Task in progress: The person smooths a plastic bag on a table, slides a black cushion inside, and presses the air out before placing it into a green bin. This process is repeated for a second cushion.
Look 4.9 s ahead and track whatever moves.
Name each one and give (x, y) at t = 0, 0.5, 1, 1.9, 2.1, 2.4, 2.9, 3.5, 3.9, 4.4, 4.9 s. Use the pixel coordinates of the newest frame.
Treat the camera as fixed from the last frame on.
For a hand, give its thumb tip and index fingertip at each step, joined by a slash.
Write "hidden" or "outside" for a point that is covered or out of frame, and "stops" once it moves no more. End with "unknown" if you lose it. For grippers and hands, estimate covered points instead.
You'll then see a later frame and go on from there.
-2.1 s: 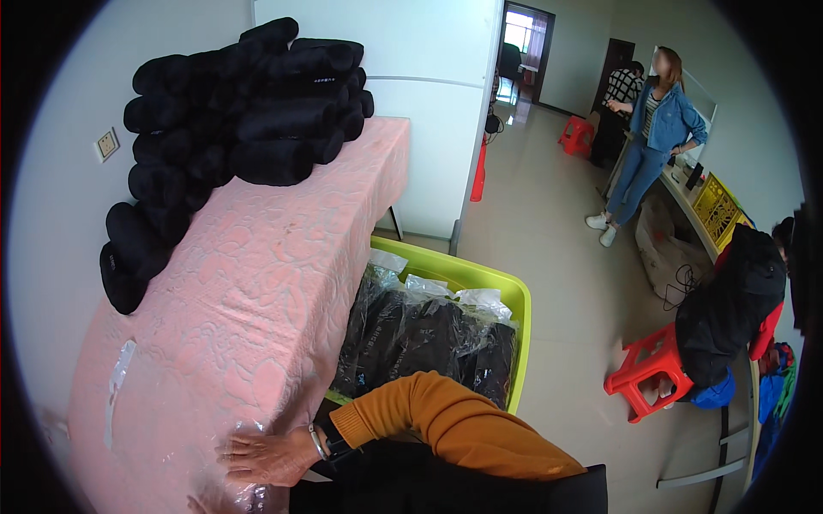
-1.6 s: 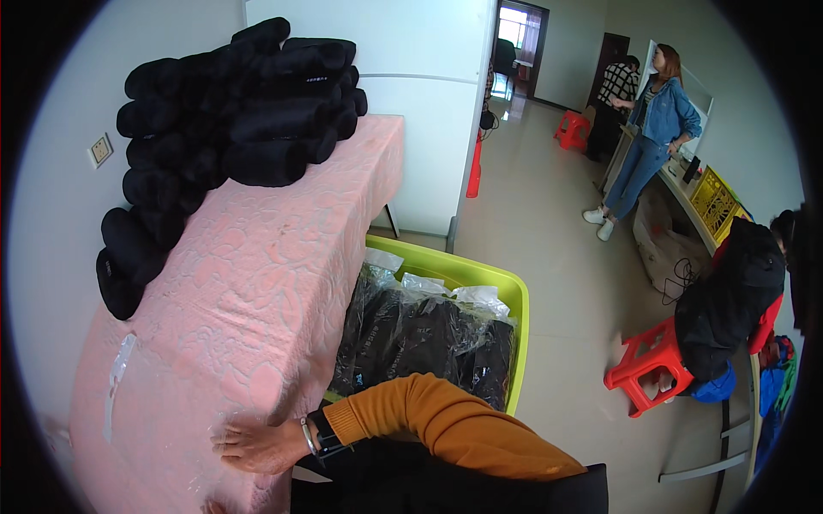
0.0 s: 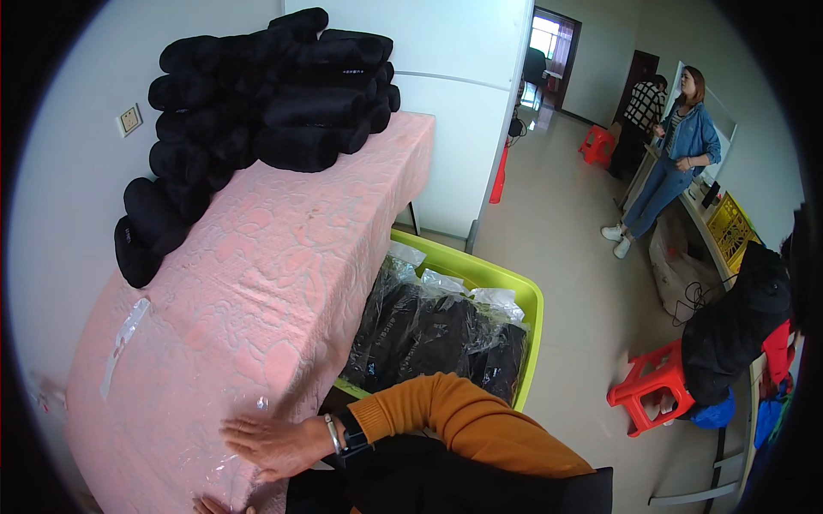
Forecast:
clear plastic bag with white handle: (180, 398) (185, 399) (180, 410) (174, 415) (177, 415) (178, 414) (186, 428) (180, 419) stops
left hand: (251, 503)/(204, 492) (278, 496)/(217, 480) unknown
right hand: (269, 482)/(229, 441) (269, 454)/(235, 416) (264, 466)/(229, 427) (246, 451)/(212, 411) (267, 450)/(230, 403) (274, 448)/(236, 396) (253, 353)/(251, 319) (254, 299)/(261, 281) (266, 272)/(272, 269) (265, 302)/(271, 297) outside/(180, 504)

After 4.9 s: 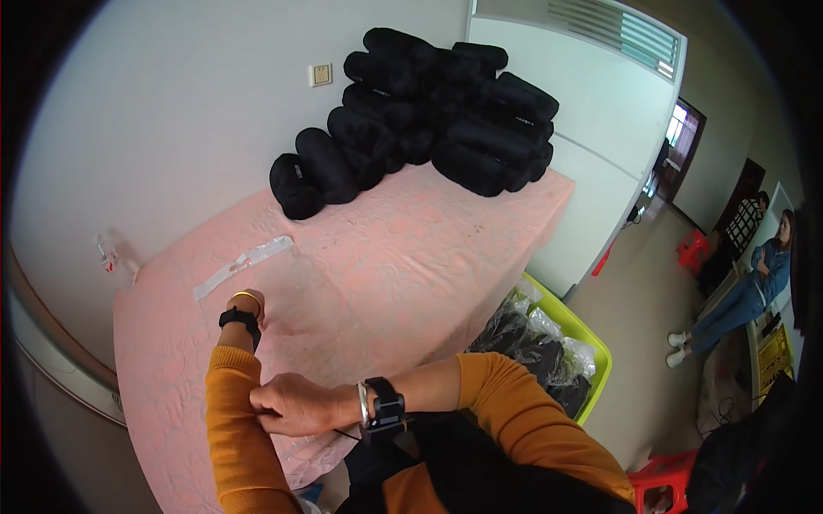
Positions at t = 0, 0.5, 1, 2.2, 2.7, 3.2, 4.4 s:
black cushion with white lettering: (293, 188) (293, 188) (293, 188) (293, 188) (293, 181) (283, 195) (161, 395)
black cylindrical cushion: (327, 166) (327, 166) (327, 166) (430, 197) (456, 224) stops
left hand: (256, 323)/(252, 320) (260, 318)/(255, 320) (259, 328)/(246, 317) (450, 230)/(449, 205) (322, 207)/(295, 177) (286, 199)/(268, 189) (162, 486)/(140, 476)
right hand: (264, 423)/(273, 413) (376, 443)/(377, 437) (462, 290)/(458, 265) (481, 263)/(478, 244) (469, 268)/(458, 242) (476, 267)/(465, 244) (363, 344)/(342, 325)

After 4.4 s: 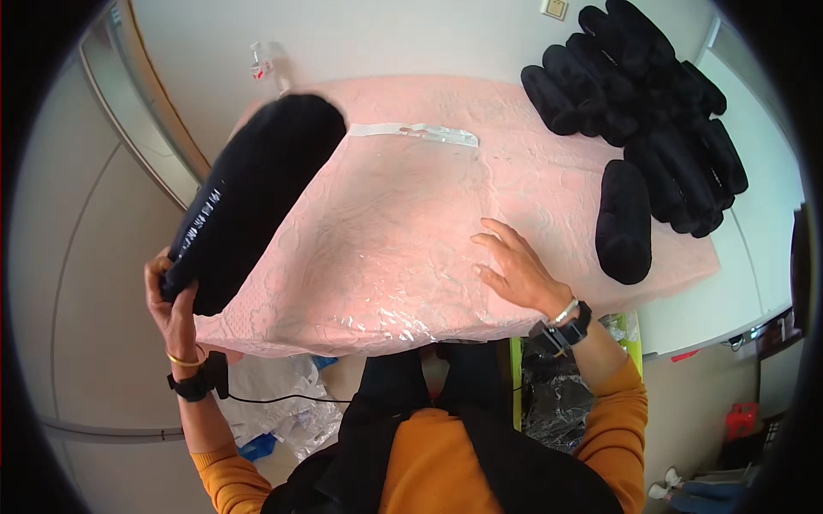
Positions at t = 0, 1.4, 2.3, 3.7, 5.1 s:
clear plastic bag with white handle: (396, 231) (428, 237) (420, 240) (431, 249) (439, 257)
black cushion with white lettering: (251, 199) (247, 231) stops
left hand: (190, 285)/(172, 264) (365, 319)/(365, 297) (340, 304)/(309, 263) (377, 316)/(347, 265) (442, 229)/(423, 188)
right hand: (488, 264)/(481, 233) (507, 273)/(509, 251) (495, 299)/(504, 251) (499, 211)/(507, 185) (529, 303)/(538, 249)

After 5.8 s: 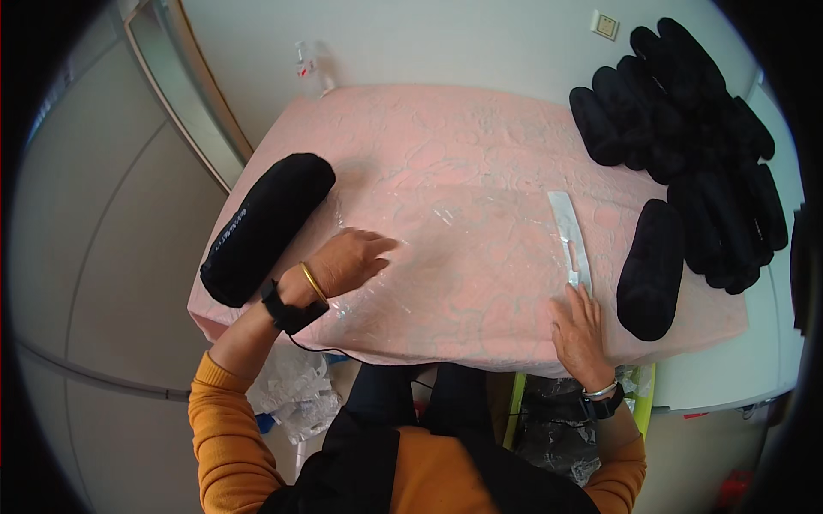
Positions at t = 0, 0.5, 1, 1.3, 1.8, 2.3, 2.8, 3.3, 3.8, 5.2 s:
clear plastic bag with white handle: (457, 263) (449, 257) (449, 257) (449, 257) (465, 249) (470, 256) (477, 247) stops
black cushion with white lettering: (266, 227) (266, 227) (266, 227) (266, 227) (266, 227) (272, 224) (259, 214) (441, 288) (436, 286) (465, 261)
left hand: (390, 274)/(397, 250) (335, 499)/(367, 498) outside (207, 497)/(213, 491) (220, 231)/(196, 187) (262, 272)/(236, 217) (224, 269)/(206, 221) (358, 320)/(384, 257) (416, 332)/(445, 234) (381, 291)/(413, 207)
right hand: (554, 330)/(553, 301) (487, 334)/(475, 311) (468, 329)/(459, 304) (438, 314)/(433, 284) (387, 284)/(397, 245) (412, 302)/(410, 270) (398, 277)/(416, 229) (448, 283)/(461, 235) (426, 286)/(449, 237) (504, 277)/(540, 233)

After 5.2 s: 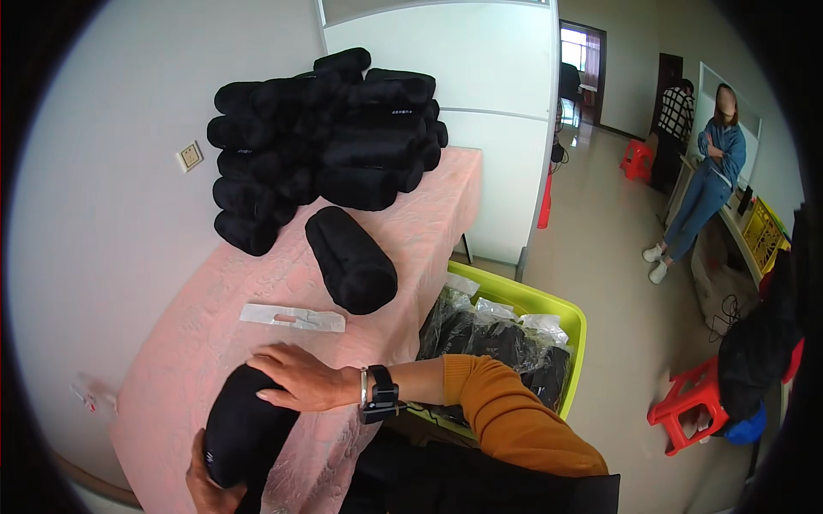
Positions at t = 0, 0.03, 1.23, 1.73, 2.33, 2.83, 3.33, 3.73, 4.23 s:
black cushion with white lettering: (251, 421) (248, 421) (270, 429) (273, 441) (245, 424) (257, 433) (264, 428) (238, 434) (150, 497)
left hand: (251, 486)/(203, 431) (251, 485)/(206, 428) (275, 505)/(216, 446) (277, 512)/(219, 453) (253, 484)/(213, 448) (280, 466)/(248, 442) (286, 475)/(228, 426) (242, 474)/(195, 431) outside
right hand: (268, 404)/(249, 360) (262, 409)/(242, 364) (256, 434)/(256, 412) (304, 434)/(264, 397) (306, 387)/(267, 364) (246, 425)/(235, 396) (265, 382)/(264, 365) (252, 332)/(253, 329) (236, 472)/(226, 448)

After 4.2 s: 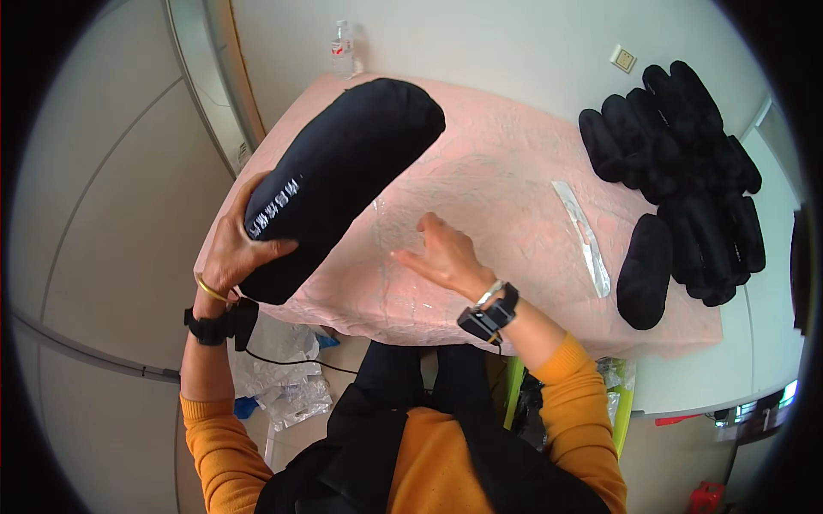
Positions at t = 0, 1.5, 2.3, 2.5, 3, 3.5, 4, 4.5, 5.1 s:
clear plastic bag with white handle: (482, 244) (504, 228) (485, 226) (477, 227) (465, 230) (475, 251) (460, 251) stops
black cushion with white lettering: (334, 180) (350, 232) (479, 229) (480, 227) (478, 227) (494, 242) (487, 240) (485, 232) (489, 233)
left hand: (291, 245)/(271, 178) (283, 278)/(292, 216) (403, 266)/(427, 214) (426, 253)/(436, 195) (430, 249)/(433, 190) (427, 253)/(456, 197) (425, 247)/(451, 197) (467, 238)/(496, 185) (421, 267)/(462, 187)
right hand: (406, 252)/(426, 231) (463, 212)/(468, 210) (399, 229)/(409, 223) (437, 289)/(453, 269) (430, 293)/(429, 287) (459, 277)/(470, 247) (494, 238)/(514, 201) (489, 227)/(511, 192) (507, 265)/(528, 207)

